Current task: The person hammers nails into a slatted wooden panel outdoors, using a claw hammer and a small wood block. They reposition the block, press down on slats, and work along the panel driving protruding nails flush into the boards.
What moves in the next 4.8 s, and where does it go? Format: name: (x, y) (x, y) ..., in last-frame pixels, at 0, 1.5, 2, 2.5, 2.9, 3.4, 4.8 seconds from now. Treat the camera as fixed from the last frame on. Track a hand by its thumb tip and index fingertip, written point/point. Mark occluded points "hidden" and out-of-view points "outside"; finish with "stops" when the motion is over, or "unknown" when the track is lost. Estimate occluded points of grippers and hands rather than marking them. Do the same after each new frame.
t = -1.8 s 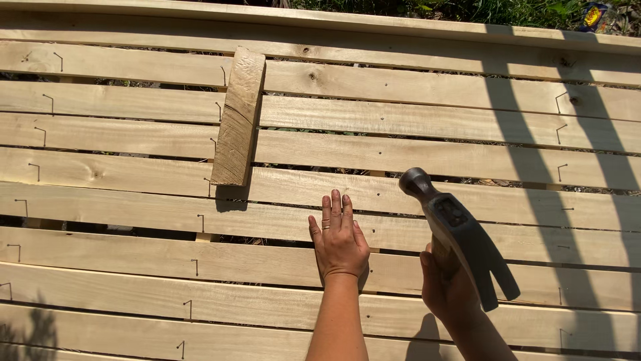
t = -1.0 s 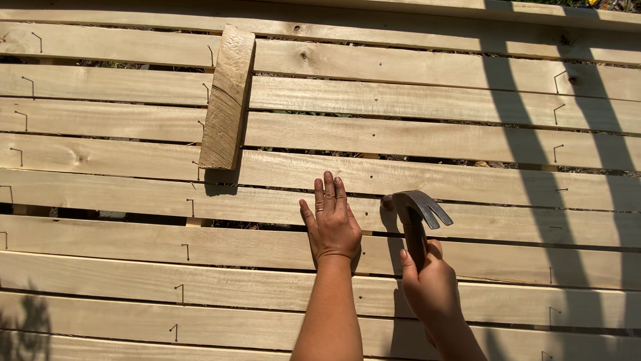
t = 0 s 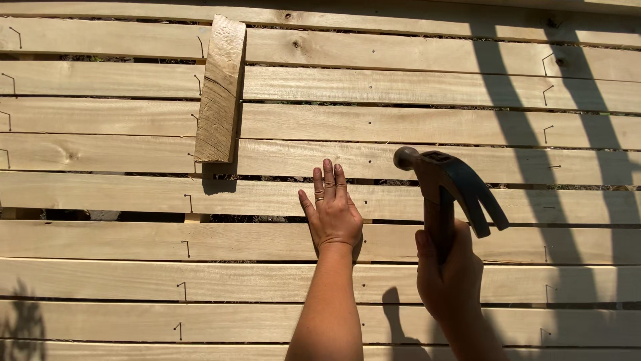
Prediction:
claw hammer: (441, 216) (407, 171) (419, 158) (407, 149) (413, 125) (411, 98) (404, 207)
left hand: (347, 195)/(338, 162) (345, 193)/(336, 159) (343, 195)/(334, 161) (341, 196)/(333, 163) (341, 197)/(333, 164) (343, 199)/(334, 165) (338, 202)/(320, 171)
right hand: (420, 233)/(435, 221) (403, 195)/(412, 198) (409, 174)/(415, 176) (398, 173)/(404, 175) (402, 147)/(415, 148) (396, 98)/(402, 114) (400, 219)/(408, 205)

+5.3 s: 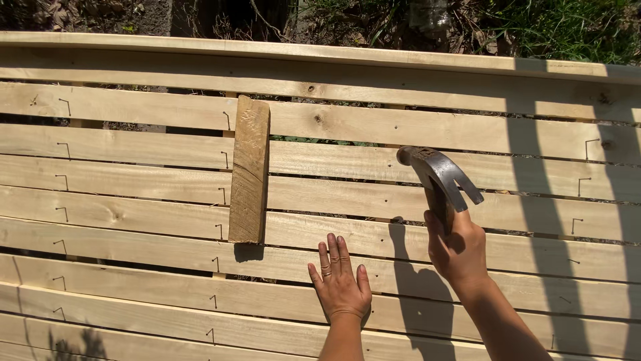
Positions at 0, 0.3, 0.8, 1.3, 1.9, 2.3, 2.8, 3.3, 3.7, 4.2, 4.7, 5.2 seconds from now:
claw hammer: (441, 206) (437, 178) (422, 112) (458, 127) (454, 107) (416, 171) (421, 207) (441, 261) (457, 289) (427, 314) outside outside
left hand: (362, 260)/(336, 229) (362, 263)/(337, 231) (361, 263)/(335, 232) (360, 263)/(335, 232) (359, 264)/(334, 234) (360, 263)/(335, 232) (358, 259)/(335, 229) (343, 263)/(332, 231) (327, 299)/(304, 276) (327, 292)/(306, 267) (330, 282)/(309, 258) (333, 278)/(311, 254)
right hand: (425, 219)/(433, 212) (426, 188)/(438, 181) (415, 128)/(433, 132) (442, 146)/(447, 151) (439, 114)/(447, 119) (411, 183)/(429, 183) (414, 224)/(426, 222) (430, 273)/(443, 271) (446, 299)/(447, 303) (415, 324)/(433, 324) outside/(430, 339) outside/(416, 353)

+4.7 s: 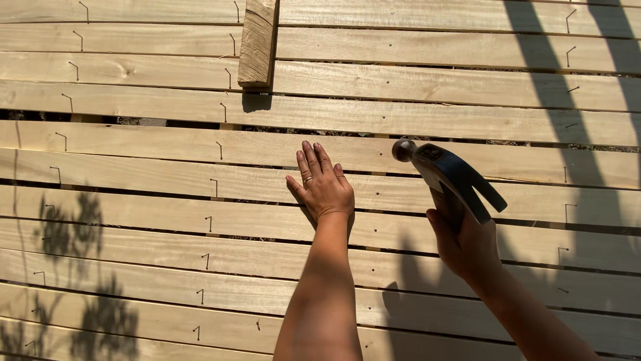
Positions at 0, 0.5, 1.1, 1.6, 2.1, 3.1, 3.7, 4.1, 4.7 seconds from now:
claw hammer: (451, 201) (438, 218) (418, 196) (421, 213) (435, 204) (550, 205) (542, 206) stops
left hand: (335, 163)/(314, 140) (339, 155)/(316, 131) (340, 156)/(324, 131) (339, 157)/(328, 130) (334, 156)/(315, 125) (378, 193)/(353, 166) (376, 215)/(354, 187) (364, 203)/(340, 177) (356, 122)/(334, 94)
right hand: (430, 207)/(441, 185) (419, 225)/(427, 203) (412, 212)/(422, 219) (408, 227)/(419, 230) (418, 226)/(427, 215) (522, 194)/(546, 182) (393, 164)/(416, 131) (394, 176)/(417, 143) (428, 107)/(454, 77)

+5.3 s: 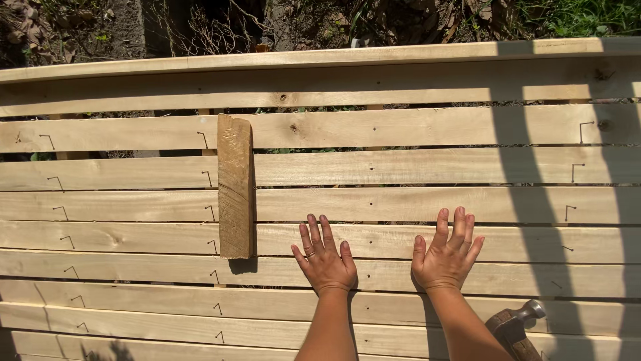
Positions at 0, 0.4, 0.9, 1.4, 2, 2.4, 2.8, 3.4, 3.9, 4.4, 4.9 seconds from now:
claw hammer: (523, 347) (523, 347) (523, 347) (523, 347) (526, 337) outside outside outside outside stops
left hand: (343, 241)/(320, 215) (342, 229)/(319, 203) (396, 311)/(379, 288) (393, 297)/(382, 274) (394, 287)/(382, 262) (425, 308)/(413, 278) outside outside outside outside outside
right hand: (418, 234)/(444, 206) (416, 223)/(444, 195) (413, 313)/(425, 286) (406, 310)/(418, 285) (517, 341)/(558, 344) outside outside outside outside outside outside

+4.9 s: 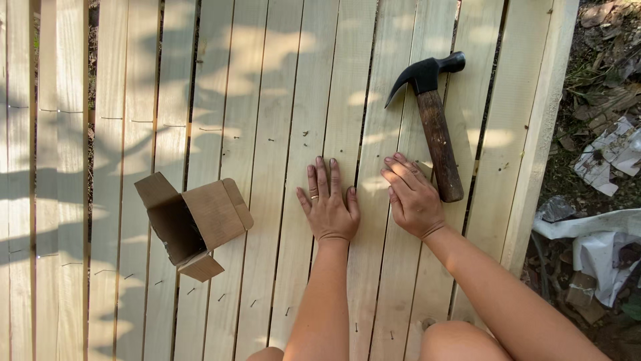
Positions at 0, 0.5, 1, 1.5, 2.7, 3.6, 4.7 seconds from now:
left hand: (350, 188)/(330, 161) (351, 197)/(333, 169) (340, 197)/(334, 168) (297, 176)/(257, 111) outside outside outside
right hand: (393, 185)/(385, 172) (386, 191)/(382, 174) (384, 180)/(376, 162) (361, 160)/(358, 105) outside outside outside

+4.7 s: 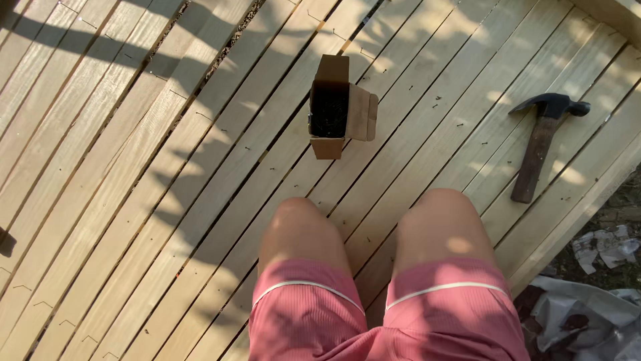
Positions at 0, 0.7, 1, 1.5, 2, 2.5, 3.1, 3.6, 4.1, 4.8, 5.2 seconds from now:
claw hammer: (541, 138) (541, 138) (541, 138) (541, 138) (541, 138) (541, 138) (541, 138) (541, 138) (520, 143) (581, 138) (574, 137)
small wood block: outside outside outside outside outside (102, 222) (121, 214) (243, 43) (499, 95) (461, 50) (463, 44)
left hand: (382, 289)/(390, 279) (343, 227)/(359, 207) (213, 167)/(183, 141) (149, 235)/(123, 226) (29, 227)/outside (154, 228)/(121, 248) (156, 219)/(128, 241) (273, 99)/(242, 96) (468, 130)/(460, 94) (434, 106)/(431, 76) (418, 111)/(421, 91)
right hand: (483, 301)/(449, 295) (446, 216)/(399, 227) (216, 145)/(200, 96) (152, 200)/(132, 178) (137, 201)/(120, 181) (138, 198)/(121, 179) (179, 157)/(163, 137) (502, 101)/(529, 83) (494, 156)/(525, 154) (551, 156)/(580, 153) (543, 151)/(576, 150)

